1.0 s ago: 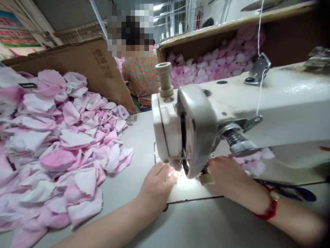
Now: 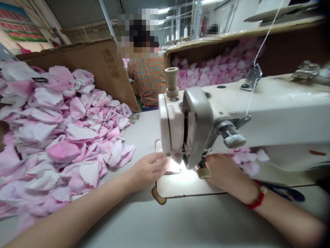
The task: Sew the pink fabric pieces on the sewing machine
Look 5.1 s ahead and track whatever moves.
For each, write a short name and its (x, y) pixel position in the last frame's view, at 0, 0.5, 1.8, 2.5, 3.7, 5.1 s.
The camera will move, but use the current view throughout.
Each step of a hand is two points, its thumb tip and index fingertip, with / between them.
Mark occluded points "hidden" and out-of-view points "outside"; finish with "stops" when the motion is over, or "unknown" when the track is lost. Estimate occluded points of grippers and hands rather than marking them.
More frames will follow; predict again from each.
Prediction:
pink and white fabric piece: (168, 164) (171, 168) (167, 162) (165, 159) (162, 154) (146, 135)
left hand: (164, 168)/(172, 167) (173, 170)/(171, 171) (169, 176)/(178, 174) (173, 173)/(177, 173) (169, 168)/(171, 171) (137, 141)/(135, 130)
right hand: (198, 163)/(205, 169) (199, 166)/(206, 173) (199, 169)/(205, 178) (200, 168)/(204, 173) (198, 164)/(207, 169) unknown

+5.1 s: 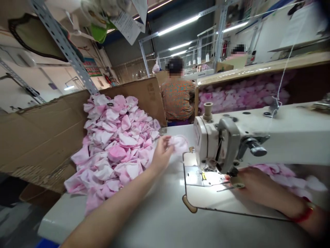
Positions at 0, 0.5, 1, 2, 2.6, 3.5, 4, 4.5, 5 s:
metal tweezers: hidden hidden (224, 198) (200, 207) outside (222, 234) (229, 225) (220, 245) (218, 240)
pink and white fabric piece: (178, 145) (184, 121) hidden hidden hidden hidden hidden hidden hidden
pink and white fabric piece: hidden (143, 138) (166, 163) (177, 199) (202, 216) (210, 236) (216, 224) (212, 203) (204, 200)
pink and white fabric piece: hidden hidden hidden (141, 147) (190, 202) (179, 202) (179, 202) (179, 202) (174, 198)
left hand: (173, 148)/(171, 139) (151, 130)/(151, 127) (167, 162)/(166, 167) (134, 145)/(139, 145) (196, 233)/(196, 240) (201, 234)/(213, 237) (204, 212)/(212, 213) (204, 193)/(209, 194) (167, 174)/(172, 176)

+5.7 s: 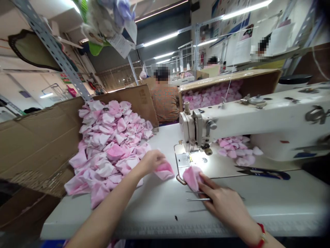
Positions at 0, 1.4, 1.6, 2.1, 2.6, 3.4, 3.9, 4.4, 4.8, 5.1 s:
metal tweezers: (202, 198) (214, 181) (198, 189) (200, 186) (201, 189) (203, 186) (203, 165) hidden hidden hidden
pink and white fabric piece: (193, 178) (189, 165) (185, 166) (186, 162) (189, 162) (189, 163) (186, 163) (187, 158) (186, 157) (186, 154)
left hand: (164, 158)/(164, 161) (193, 168)/(197, 170) (188, 170)/(189, 169) (191, 165)/(193, 165) (195, 165)/(197, 166) (195, 166)/(198, 167) (191, 172)/(196, 168) (191, 164)/(195, 161) (190, 163)/(195, 163) (190, 163)/(195, 160)
right hand: (207, 195)/(197, 184) (191, 188)/(191, 188) (196, 187)/(189, 177) (198, 182)/(194, 181) (201, 183)/(199, 182) (201, 183)/(198, 179) (210, 162)/(212, 166) (208, 157)/(211, 162) (208, 157)/(209, 161) (209, 157)/(212, 162)

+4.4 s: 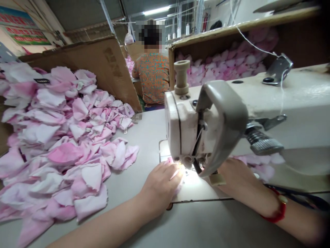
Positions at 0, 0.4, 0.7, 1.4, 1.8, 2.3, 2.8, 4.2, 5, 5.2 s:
metal tweezers: hidden hidden hidden (266, 171) (240, 192) (227, 230) (225, 240) hidden hidden hidden
pink and white fabric piece: (174, 169) (172, 167) (172, 164) (170, 164) (169, 170) (169, 170) (169, 170) (178, 175) (177, 177) (178, 178)
small pink fabric ear: hidden hidden hidden hidden (207, 175) (185, 222) (183, 234) (179, 185) stops
left hand: (180, 182)/(185, 175) (177, 179)/(184, 177) (177, 181)/(186, 173) (176, 185)/(187, 177) (194, 205)/(201, 193) (191, 231)/(184, 215) (192, 245)/(184, 218) (178, 175)/(176, 179) (178, 176)/(183, 176) (180, 178)/(185, 177)
right hand: (205, 168)/(208, 175) (205, 167)/(205, 170) (207, 167)/(209, 173) (278, 178)/(274, 171) (259, 203)/(247, 195) outside/(225, 228) outside/(217, 240) (206, 170)/(215, 180) (208, 165)/(210, 176) (205, 164)/(211, 175)

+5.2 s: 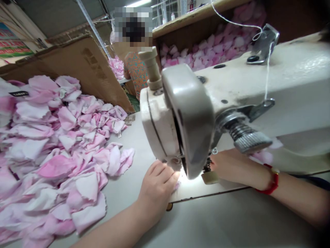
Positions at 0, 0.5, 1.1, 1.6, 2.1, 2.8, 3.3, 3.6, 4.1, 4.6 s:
metal tweezers: hidden hidden hidden hidden (190, 171) (196, 169) hidden hidden hidden (194, 186)
pink and white fabric piece: (174, 178) (163, 163) (165, 163) (163, 162) (163, 160) (172, 172) (170, 169) (163, 162) (161, 157) (167, 165)
small pink fabric ear: (177, 185) (176, 183) (174, 181) (174, 179) (174, 177) (178, 179) hidden hidden hidden hidden
left hand: (177, 178)/(182, 175) (177, 179)/(182, 175) (173, 173)/(177, 174) (174, 175)/(180, 175) (171, 173)/(175, 173) (173, 172)/(178, 175) (176, 175)/(180, 175) (176, 178)/(183, 177) (172, 173)/(176, 174) (166, 174)/(171, 175)
right hand: (202, 159)/(209, 170) (203, 165)/(204, 171) (203, 166)/(212, 174) (203, 166)/(212, 174) (202, 169)/(209, 176) (205, 168)/(217, 177) (206, 166)/(213, 172) (203, 165)/(214, 174) (206, 161)/(213, 169) (199, 180)/(194, 180)

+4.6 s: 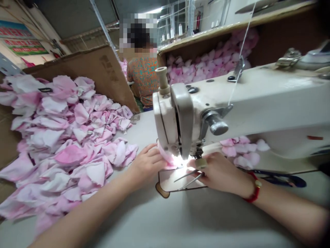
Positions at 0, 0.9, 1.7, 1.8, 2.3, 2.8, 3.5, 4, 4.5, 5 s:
metal tweezers: (190, 178) (185, 204) (185, 187) hidden hidden hidden hidden hidden (224, 203) (211, 208)
pink and white fabric piece: (167, 158) (172, 164) (170, 164) (168, 162) (164, 155) (164, 154) (164, 152) (168, 158) (167, 166) (167, 166)
small pink fabric ear: hidden hidden hidden hidden hidden hidden hidden hidden (193, 197) (178, 210)
left hand: (166, 165)/(171, 167) (176, 179)/(176, 177) (175, 168)/(177, 168) (175, 167)/(178, 167) (173, 166)/(176, 165) (174, 166)/(176, 166) (173, 169)/(179, 166) (172, 177)/(181, 171) (196, 203)/(197, 192) (185, 210)/(177, 189)
right hand: (194, 172)/(190, 173) (187, 188)/(183, 188) (192, 185)/(191, 186) (197, 165)/(202, 171) (198, 158)/(203, 163) (199, 157)/(202, 162) (204, 154)/(209, 160) (218, 138)/(219, 141) (231, 211)/(227, 216) (214, 219)/(211, 222)

